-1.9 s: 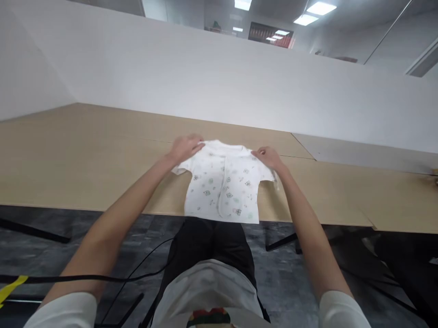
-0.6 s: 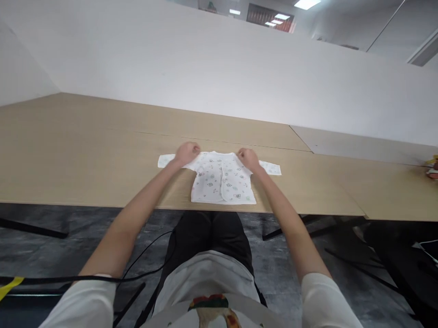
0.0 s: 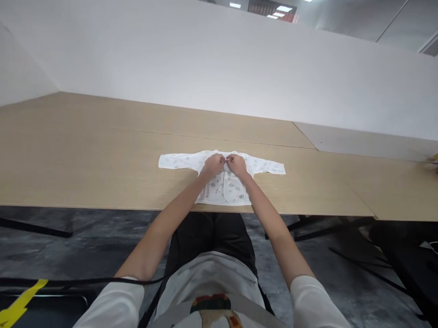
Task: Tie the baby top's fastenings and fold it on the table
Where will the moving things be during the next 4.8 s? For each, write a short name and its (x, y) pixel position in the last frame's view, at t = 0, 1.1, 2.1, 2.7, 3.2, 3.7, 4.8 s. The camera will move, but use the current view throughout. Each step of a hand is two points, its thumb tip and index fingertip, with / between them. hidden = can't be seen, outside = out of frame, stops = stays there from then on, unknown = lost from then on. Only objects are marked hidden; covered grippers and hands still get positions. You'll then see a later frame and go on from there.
left hand: (224, 160)/(224, 161) (224, 159)/(225, 161) (225, 161)/(225, 161) (225, 168)/(224, 170) (224, 167)/(224, 170) (227, 171)/(227, 168) (225, 181)/(222, 182)
right hand: (229, 161)/(226, 160) (228, 158)/(227, 157) (230, 158)/(230, 156) (228, 170)/(226, 166) (228, 169)/(230, 163) (226, 165)/(228, 162) (229, 184)/(231, 184)

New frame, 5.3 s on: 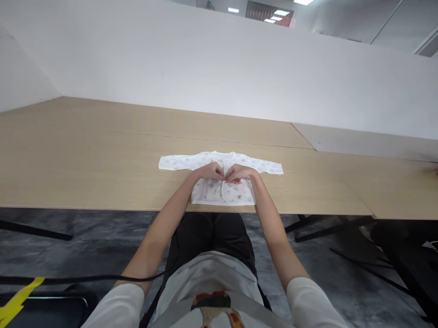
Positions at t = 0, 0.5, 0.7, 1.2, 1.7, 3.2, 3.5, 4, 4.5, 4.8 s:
left hand: (224, 181)/(221, 182) (226, 176)/(227, 178) (221, 168)/(222, 172) (222, 160)/(223, 160) (222, 158)/(225, 157) (223, 159)/(225, 160) (221, 160)/(223, 161) (222, 168)/(226, 168) stops
right hand: (227, 184)/(228, 184) (231, 160)/(231, 161) (221, 160)/(224, 161) (228, 162)/(226, 163) (229, 161)/(227, 159) (224, 161)/(226, 162) (227, 162)/(227, 162) (224, 165)/(228, 169) (228, 170)/(230, 172) (229, 171)/(229, 173)

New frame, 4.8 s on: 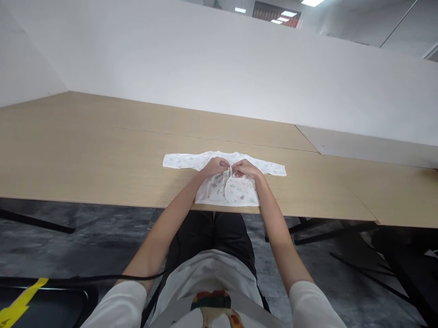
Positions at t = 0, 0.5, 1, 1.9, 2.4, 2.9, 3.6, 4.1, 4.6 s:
left hand: (226, 169)/(229, 168) (228, 167)/(230, 164) (225, 168)/(225, 168) (230, 182)/(230, 181) (229, 179)/(229, 178) (228, 179)/(227, 179) stops
right hand: (232, 171)/(232, 173) (230, 171)/(231, 172) (230, 170)/(233, 173) (229, 182)/(235, 186) (230, 178)/(234, 183) (229, 181)/(231, 183) (229, 182)/(232, 185) (230, 183)/(234, 186) (227, 182)/(237, 186)

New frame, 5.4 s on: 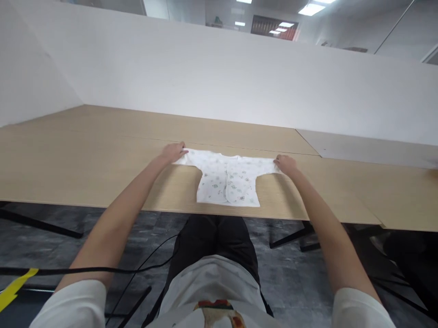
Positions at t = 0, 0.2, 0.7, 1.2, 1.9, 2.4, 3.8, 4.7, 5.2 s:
white patterned baby top: (228, 177) (231, 138) (228, 177) (228, 177) (226, 177) (226, 175) (230, 177) (230, 180) (227, 175)
right hand: (276, 160)/(277, 161) (291, 134)/(296, 135) (286, 181)/(289, 182) (297, 180)/(294, 177) (232, 178)/(227, 176) (221, 182)/(220, 174) (265, 200)/(259, 192) (262, 181)/(256, 177) (251, 171)/(249, 171)

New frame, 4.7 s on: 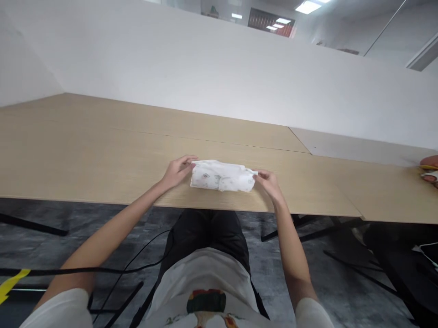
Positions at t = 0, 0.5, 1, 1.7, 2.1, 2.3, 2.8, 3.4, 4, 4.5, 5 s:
white patterned baby top: (223, 176) (220, 171) (219, 169) (219, 169) (219, 169) (219, 169) (223, 155) (223, 174) (216, 180) stops
left hand: (195, 164)/(197, 160) (198, 161)/(201, 158) (195, 158)/(197, 157) (192, 154)/(196, 158) (199, 161)/(199, 159) (199, 161)/(199, 160) (197, 139)/(196, 139) (200, 146)/(197, 142) (183, 154)/(177, 156) (175, 154)/(171, 156) (214, 160)/(212, 164)
right hand: (253, 176)/(249, 172) (244, 167)/(242, 167) (246, 164)/(244, 163) (247, 161)/(244, 162) (240, 165)/(239, 162) (240, 165)/(239, 163) (256, 148)/(258, 153) (250, 147)/(253, 149) (265, 151)/(268, 157) (200, 327)/outside (213, 157)/(217, 165)

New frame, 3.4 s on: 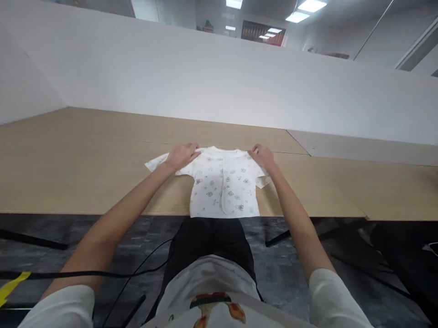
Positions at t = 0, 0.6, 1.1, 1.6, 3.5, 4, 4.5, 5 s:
white patterned baby top: (224, 179) (217, 186) (217, 186) (216, 187) (218, 185) (218, 181) stops
left hand: (200, 153)/(197, 148) (184, 161)/(178, 163) (176, 161)/(172, 164) (214, 166)/(213, 170) (219, 168)/(222, 166) (219, 169)/(220, 170) stops
right hand: (250, 151)/(253, 153) (265, 155)/(268, 160) outside (214, 163)/(218, 170) unknown

